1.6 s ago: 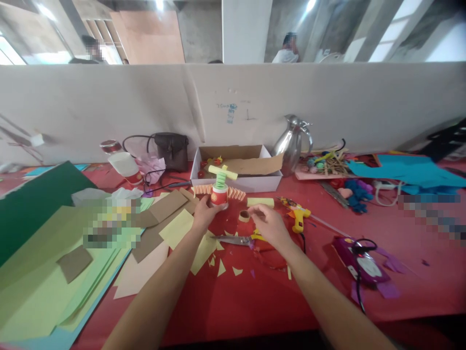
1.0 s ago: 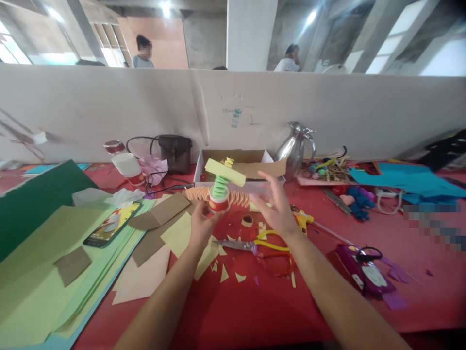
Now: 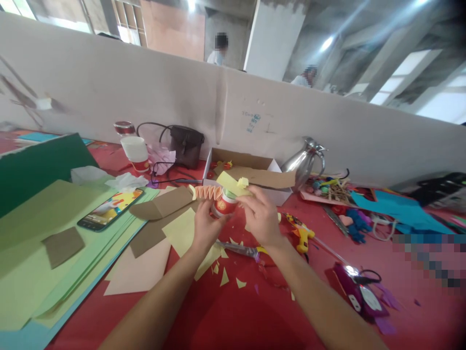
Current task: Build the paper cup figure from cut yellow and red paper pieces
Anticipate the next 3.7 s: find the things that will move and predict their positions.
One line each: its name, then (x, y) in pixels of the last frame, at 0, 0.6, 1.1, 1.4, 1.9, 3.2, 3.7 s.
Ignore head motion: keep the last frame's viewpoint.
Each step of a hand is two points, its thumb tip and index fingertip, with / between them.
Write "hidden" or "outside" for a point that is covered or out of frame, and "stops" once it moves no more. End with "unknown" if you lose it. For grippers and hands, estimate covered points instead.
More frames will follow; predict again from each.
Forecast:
paper cup figure with accordion arms: (227, 198) (227, 200) (228, 198) (227, 197) (225, 197) (217, 191) (211, 187)
large pale yellow paper sheet: (185, 234) (185, 234) (185, 234) (185, 234) (185, 234) (185, 234) (201, 249)
left hand: (231, 213)/(222, 203) (232, 214)/(223, 206) (232, 214)/(222, 206) (232, 212)/(222, 206) (230, 213)/(219, 206) (224, 208)/(213, 197) (220, 205)/(207, 195)
right hand: (246, 200)/(235, 199) (244, 197)/(234, 195) (244, 195)/(240, 191) (244, 196)/(248, 180) (253, 196)/(261, 178) (273, 269)/(271, 254) (210, 248)/(220, 243)

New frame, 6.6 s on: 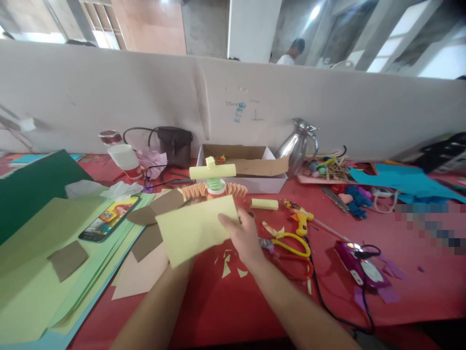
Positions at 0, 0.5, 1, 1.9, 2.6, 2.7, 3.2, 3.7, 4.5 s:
large pale yellow paper sheet: (198, 228) (207, 306) (210, 302) (234, 283) (186, 256) (189, 249) (210, 259) (213, 257) (215, 277)
scissors with yellow and red handles: (272, 246) (272, 246) (272, 246) (272, 246) (276, 246) (278, 255) (271, 276) (266, 276) (259, 273)
right hand: (220, 217)/(220, 215) (231, 312)/(238, 314) (232, 314)/(240, 311) (250, 264)/(244, 259) (297, 262)/(279, 234) (288, 284)/(275, 250) (281, 294)/(272, 277) (267, 302)/(263, 284) (260, 287)/(256, 280)

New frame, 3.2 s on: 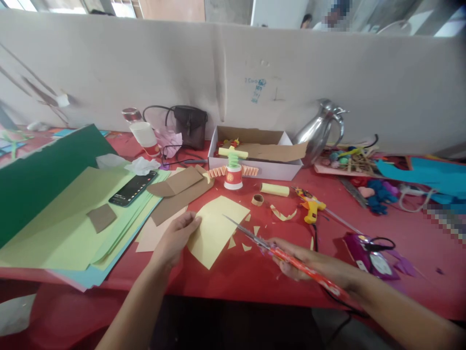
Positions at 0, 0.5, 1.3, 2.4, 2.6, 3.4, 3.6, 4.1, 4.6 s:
large pale yellow paper sheet: (216, 229) (220, 227) (220, 243) (169, 224) stops
small pale yellow paper rectangle: hidden hidden (233, 210) (234, 222) (231, 220) (229, 217) (227, 217) (234, 182) (233, 178)
scissors with yellow and red handles: (272, 249) (267, 248) (261, 245) (256, 252) (260, 238) stops
left hand: (203, 217)/(201, 225) (208, 224)/(206, 225) (216, 228)/(214, 232) (221, 215)/(218, 214) (217, 214)/(217, 210) (215, 214)/(217, 214) (214, 212)/(217, 208) (226, 186)/(220, 187) (221, 185)/(217, 187)
right hand: (279, 264)/(272, 251) (266, 269)/(264, 256) (260, 257)/(257, 252) (269, 260)/(255, 246) (276, 247)/(257, 231) (241, 223)/(244, 218) (244, 221)/(241, 216) (248, 193)/(244, 190) (248, 180)/(248, 185)

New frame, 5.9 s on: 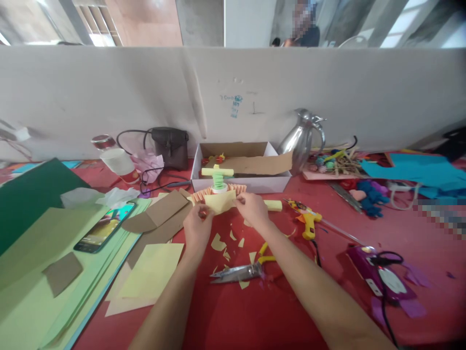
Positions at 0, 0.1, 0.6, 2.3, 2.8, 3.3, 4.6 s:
small pale yellow paper rectangle: (221, 202) (219, 201) (204, 238) (218, 231) (222, 234) (222, 240) (222, 202)
scissors with yellow and red handles: (256, 270) (256, 270) (260, 273) (260, 279) (260, 273) (254, 266) (231, 263)
left hand: (211, 211)/(209, 209) (212, 211)/(204, 204) (203, 236)/(205, 234) (221, 247)/(209, 224) (226, 251)/(214, 227) (225, 255)/(214, 231) (213, 214)/(215, 204)
right hand: (236, 200)/(236, 202) (238, 200)/(236, 203) (282, 273)/(260, 254) (268, 301)/(252, 288) (263, 287)/(251, 283) (253, 270)/(251, 283) (232, 202)/(235, 206)

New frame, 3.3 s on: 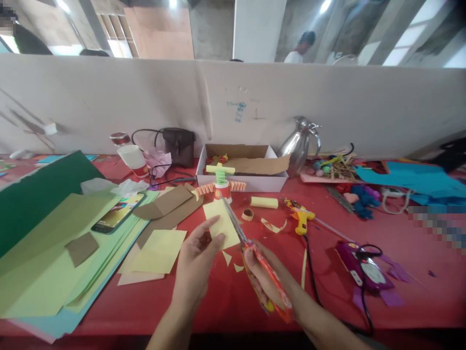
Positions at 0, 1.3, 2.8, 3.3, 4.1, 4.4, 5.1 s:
small pale yellow paper rectangle: (221, 224) (223, 195) stops
scissors with yellow and red handles: (247, 246) (228, 248) stops
left hand: (223, 235)/(215, 217) (214, 206)/(217, 197) (212, 205)/(216, 194) (214, 203)/(215, 194) (217, 204)/(214, 193) stops
right hand: (245, 245)/(244, 260) (232, 196)/(234, 200) (232, 200)/(230, 196) (232, 194)/(233, 198) (233, 198)/(233, 198) (233, 198)/(233, 202) (233, 199)/(233, 203)

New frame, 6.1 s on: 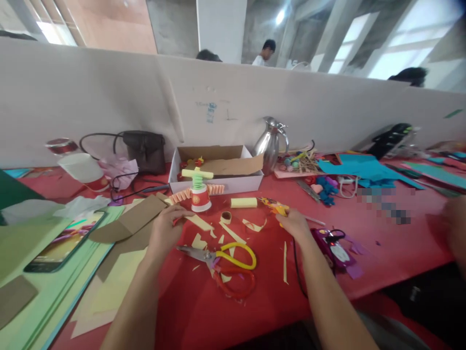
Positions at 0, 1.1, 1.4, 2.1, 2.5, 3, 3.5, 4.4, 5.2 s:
small pale yellow paper rectangle: (199, 223) (186, 245) stops
yellow hot glue gun: (277, 209) (230, 207) (229, 203) (228, 205) (224, 209) (202, 213) (203, 219) (226, 207) (210, 213)
left hand: (185, 218)/(193, 216) (184, 218)/(188, 214) (188, 218)/(188, 197) (190, 216)/(190, 194) (182, 216)/(181, 195) (171, 216)/(171, 198) (172, 215)/(171, 200) (179, 214)/(181, 206) (179, 214)/(181, 207)
right hand: (276, 215)/(277, 217) (226, 214)/(226, 217) (225, 209)/(224, 212) (224, 212)/(225, 212) (221, 216)/(224, 216) (209, 223)/(212, 219) (213, 227)/(216, 225) (225, 212)/(227, 212) (213, 220)/(218, 218)

